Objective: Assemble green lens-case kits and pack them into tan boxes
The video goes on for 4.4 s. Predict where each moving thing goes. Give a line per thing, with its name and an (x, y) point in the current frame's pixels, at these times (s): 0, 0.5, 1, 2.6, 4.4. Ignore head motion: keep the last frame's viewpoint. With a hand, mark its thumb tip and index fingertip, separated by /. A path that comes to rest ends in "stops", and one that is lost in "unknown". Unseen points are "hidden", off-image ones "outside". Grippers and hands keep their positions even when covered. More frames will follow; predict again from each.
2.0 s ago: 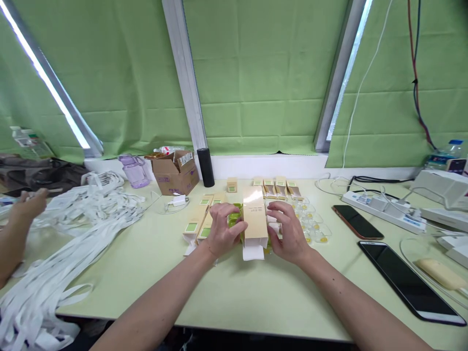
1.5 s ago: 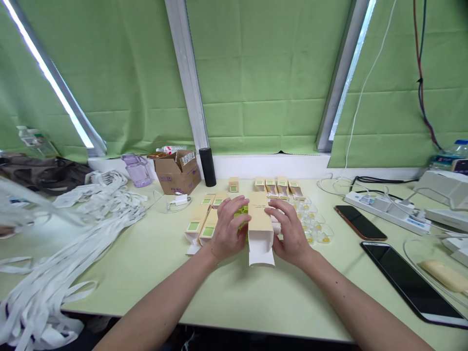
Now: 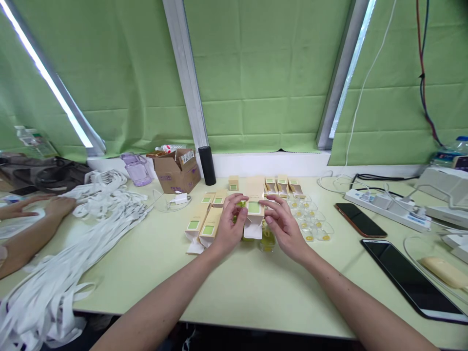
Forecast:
left hand: (246, 208)/(249, 199) (252, 220)/(253, 203) (253, 215)/(253, 202) (260, 225)/(256, 199) (254, 216)/(250, 204)

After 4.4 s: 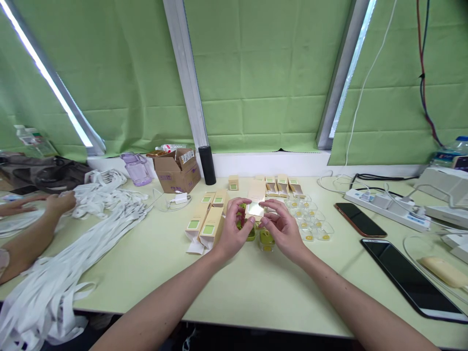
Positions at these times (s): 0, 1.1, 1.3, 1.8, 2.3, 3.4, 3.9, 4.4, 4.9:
tan cardboard box with green label: (255, 205) (255, 205) (255, 205) (256, 204) (256, 203) (246, 195) (242, 199) (244, 200) (263, 223)
assembled green lens-case kit: (267, 241) (267, 241) (267, 241) (267, 241) (267, 241) (267, 241) (267, 241) (267, 239) (286, 201)
right hand: (263, 218)/(260, 205) (261, 222)/(261, 205) (261, 222)/(261, 205) (263, 220)/(261, 204) (264, 217)/(261, 206) (261, 229)/(261, 200) (266, 228)/(262, 231) (270, 245)/(266, 234) (291, 202)/(291, 189)

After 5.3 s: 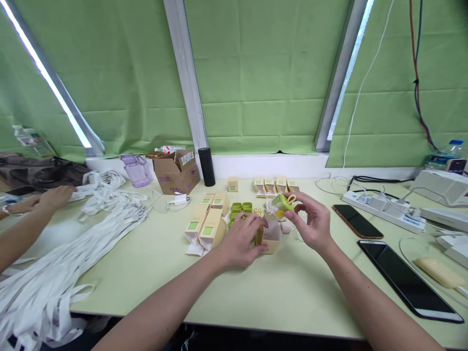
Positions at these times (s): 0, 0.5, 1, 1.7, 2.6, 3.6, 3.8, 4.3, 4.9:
assembled green lens-case kit: (279, 206) (278, 208) (267, 221) (269, 221) (267, 231) (267, 235) (267, 235) (267, 235) hidden
left hand: (265, 248)/(268, 231) (265, 235)/(269, 228) (263, 226)/(268, 225) (250, 232)/(261, 210) (252, 231)/(260, 209) (252, 224)/(261, 208) (257, 224)/(261, 208) (262, 231)/(262, 211) (260, 231)/(257, 213)
right hand: (285, 210)/(284, 198) (282, 213)/(280, 202) (270, 226)/(265, 214) (272, 224)/(269, 217) (270, 225)/(270, 231) (284, 221)/(276, 208) (283, 226)/(275, 208) (273, 227)/(271, 207) (271, 228)/(267, 212)

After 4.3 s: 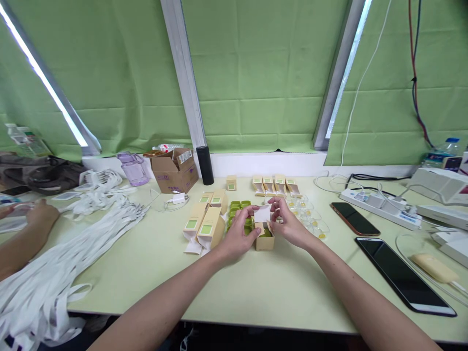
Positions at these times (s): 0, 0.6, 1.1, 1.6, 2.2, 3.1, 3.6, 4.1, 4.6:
left hand: (259, 229)/(259, 210) (258, 229)/(255, 211) (255, 231)/(258, 227) (255, 229)/(259, 227) (257, 236)/(258, 238) (253, 241)/(259, 245) (246, 226)/(254, 225) (246, 230)/(250, 237) (245, 229)/(253, 232)
right hand: (270, 225)/(268, 205) (269, 226)/(264, 210) (278, 218)/(270, 217) (274, 230)/(269, 229) (274, 235)/(272, 237) (277, 241)/(275, 245) (280, 238)/(274, 229) (282, 233)/(274, 225) (278, 239)/(273, 227)

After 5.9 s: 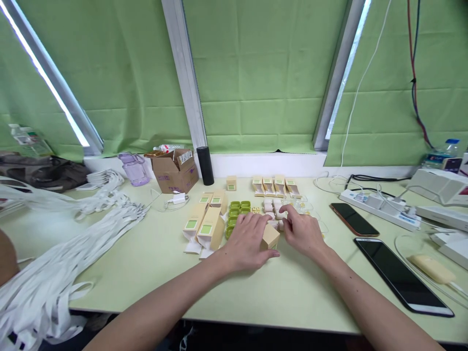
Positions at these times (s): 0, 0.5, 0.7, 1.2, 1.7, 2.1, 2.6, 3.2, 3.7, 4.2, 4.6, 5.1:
tan cardboard box with green label: (270, 237) (250, 183) (240, 182) (234, 191) hidden hidden hidden (230, 189) stops
green square lens-case lid: hidden (246, 233) (246, 233) (246, 233) (246, 233) (246, 233) (246, 233) (246, 233) (261, 203) (260, 211) (259, 212) (258, 218)
left hand: (280, 254)/(274, 222) (250, 193)/(256, 175) (235, 185)/(244, 172) (232, 194)/(238, 182) (238, 202)/(237, 192) (239, 201)/(238, 190) (241, 195)/(242, 184) (240, 238)/(238, 245) (252, 213)/(257, 212) (252, 217)/(256, 205) (256, 216)/(253, 212) (254, 226)/(264, 208)
right hand: (288, 221)/(281, 214) (287, 220)/(281, 212) (286, 221)/(280, 213) (284, 221)/(278, 214) (282, 223)/(277, 215) (281, 223)/(276, 216) (281, 224)/(275, 216) (274, 227)/(270, 225) (265, 214)/(260, 200) (260, 216)/(260, 206) (257, 221)/(258, 204) (258, 219)/(259, 216)

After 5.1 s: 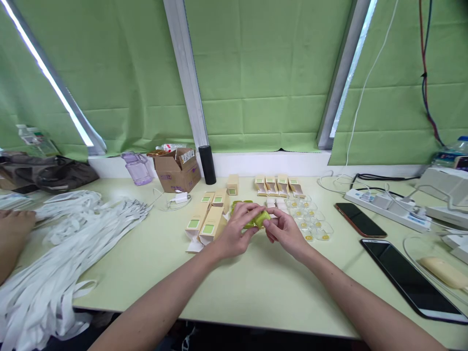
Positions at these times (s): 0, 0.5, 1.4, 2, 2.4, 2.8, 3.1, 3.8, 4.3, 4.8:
green square lens-case lid: (261, 218) (254, 208) (245, 204) (246, 205) (248, 207) (253, 211) (257, 214) (259, 220) (259, 222) (260, 224)
small yellow plastic insert: (262, 225) (262, 225) (262, 225) (263, 226) (266, 213) (272, 210) (269, 212) (264, 220) hidden hidden
left hand: (257, 226)/(267, 208) (254, 218)/(253, 201) (248, 213)/(241, 197) (250, 213)/(243, 198) (252, 216)/(245, 199) (259, 222)/(251, 204) (262, 226)/(255, 207) (264, 231)/(263, 212) (264, 233)/(264, 213) (264, 235)/(265, 215)
right hand: (261, 220)/(262, 216) (270, 218)/(269, 223) (270, 231)/(265, 235) (267, 220)/(267, 226) (268, 215)/(266, 215) (275, 205)/(272, 210) (272, 209)/(272, 210) (269, 222)/(262, 222) (267, 220)/(263, 222) (267, 221)/(263, 227)

